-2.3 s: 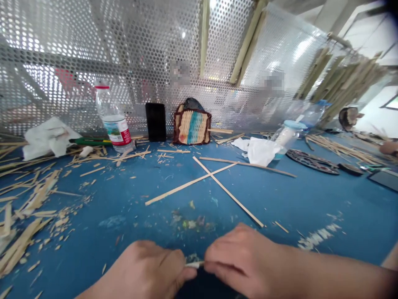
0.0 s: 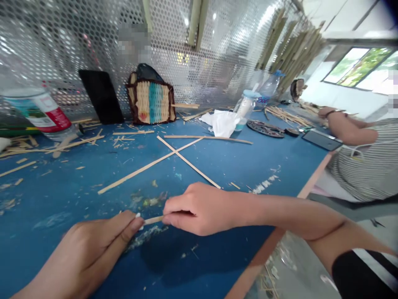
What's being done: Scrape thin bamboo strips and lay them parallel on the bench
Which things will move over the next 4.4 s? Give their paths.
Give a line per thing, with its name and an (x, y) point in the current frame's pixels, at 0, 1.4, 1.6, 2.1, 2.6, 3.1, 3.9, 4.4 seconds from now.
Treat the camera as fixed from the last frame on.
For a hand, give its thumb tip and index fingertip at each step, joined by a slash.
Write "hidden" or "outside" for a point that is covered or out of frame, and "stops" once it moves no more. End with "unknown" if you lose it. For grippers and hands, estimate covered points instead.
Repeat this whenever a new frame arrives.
bamboo strip with white-wrapped tip: (159, 219) (152, 218) (155, 216) (155, 209) (150, 218) (156, 228) (152, 221) (176, 155)
left hand: (136, 220)/(127, 241) (142, 229)/(142, 240) (143, 233)/(147, 225) (135, 223)/(137, 228) (132, 216)/(139, 228) (141, 221)/(134, 245) (132, 204)/(127, 241) (102, 186)/(112, 188)
right hand: (166, 220)/(176, 228) (164, 218)/(159, 210) (165, 214)/(166, 213) (163, 205)/(171, 213) (164, 213)/(172, 219) (171, 221)/(183, 230) (166, 222)/(176, 225) (184, 157)/(189, 167)

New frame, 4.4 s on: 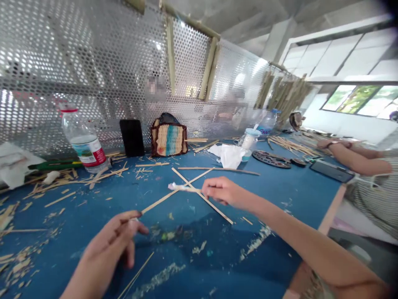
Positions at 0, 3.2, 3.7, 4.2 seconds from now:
bamboo strip with white-wrapped tip: (194, 190) (125, 173) (114, 183) (114, 183)
long narrow bamboo strip: (174, 192) (174, 192) (195, 179) (201, 175)
crumpled white tissue: (230, 155) (230, 157) (235, 150) (242, 147)
left hand: (139, 220)/(139, 220) (118, 189)/(103, 199) (194, 195)/(194, 180) (195, 184)/(192, 179)
right hand: (201, 193)/(205, 202) (233, 161)/(234, 156) (242, 148)/(238, 144) (250, 147)/(248, 142)

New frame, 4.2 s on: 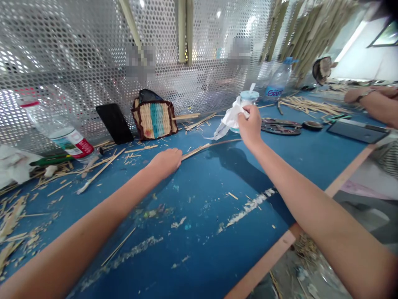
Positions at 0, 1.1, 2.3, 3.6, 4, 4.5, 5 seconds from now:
long narrow bamboo strip: (190, 154) (138, 194) (133, 197) (133, 197) (105, 215) (137, 163) (147, 168)
shorter bamboo strip: hidden (141, 196) (160, 166) (115, 193) (100, 199) stops
long wide bamboo strip: (216, 144) (170, 206) (173, 188) (154, 200) stops
crumpled white tissue: (232, 118) (241, 141) stops
left hand: (182, 164)/(179, 159) (121, 218)/(118, 223) (114, 221)/(128, 218) (140, 236)/(133, 218) stops
right hand: (243, 116)/(241, 110) (171, 203)/(167, 193) (188, 159)/(186, 161) (146, 174)/(148, 175) (142, 193)/(148, 193) (164, 156)/(165, 155) (162, 156)/(163, 158)

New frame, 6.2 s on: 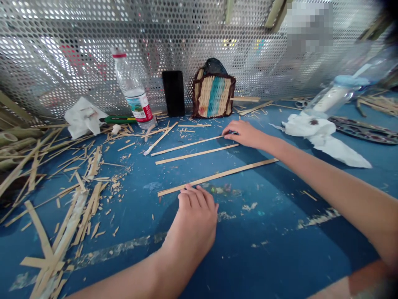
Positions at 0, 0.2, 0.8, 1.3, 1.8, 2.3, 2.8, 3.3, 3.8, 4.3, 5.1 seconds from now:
long narrow bamboo strip: (202, 141) (206, 139) (211, 139) stops
shorter bamboo strip: (198, 154) (198, 154) (197, 154) (202, 151) (206, 150) (204, 146) stops
right hand: (225, 136)/(223, 136) (230, 135)/(229, 137) (222, 151)/(223, 153) (229, 145)/(230, 149) (233, 144)/(231, 146) (230, 144)/(230, 146) (230, 143)/(228, 146) (229, 143)/(227, 145) (230, 143)/(229, 145) (230, 143)/(229, 145) (229, 176)/(225, 176)

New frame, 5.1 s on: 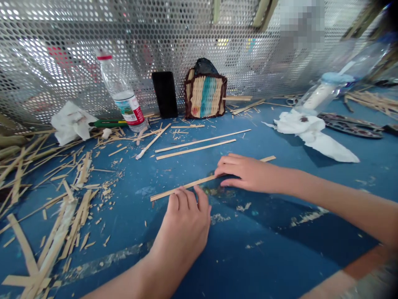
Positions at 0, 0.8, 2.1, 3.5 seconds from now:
long wide bamboo strip: (213, 177) (217, 153) (214, 153) (218, 152)
left hand: (203, 207)/(197, 188) (200, 189)/(196, 171) (197, 187)/(189, 168) (201, 179)/(197, 164)
right hand: (222, 178)/(219, 177) (226, 150)/(224, 153) (230, 149)/(226, 152) (151, 184)/(147, 185)

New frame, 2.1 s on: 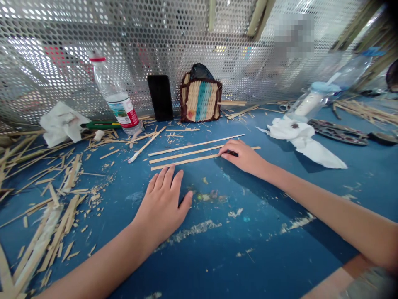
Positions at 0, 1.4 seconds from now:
left hand: (189, 192)/(181, 173) (193, 184)/(190, 169)
right hand: (223, 154)/(220, 157) (139, 191)/(135, 191)

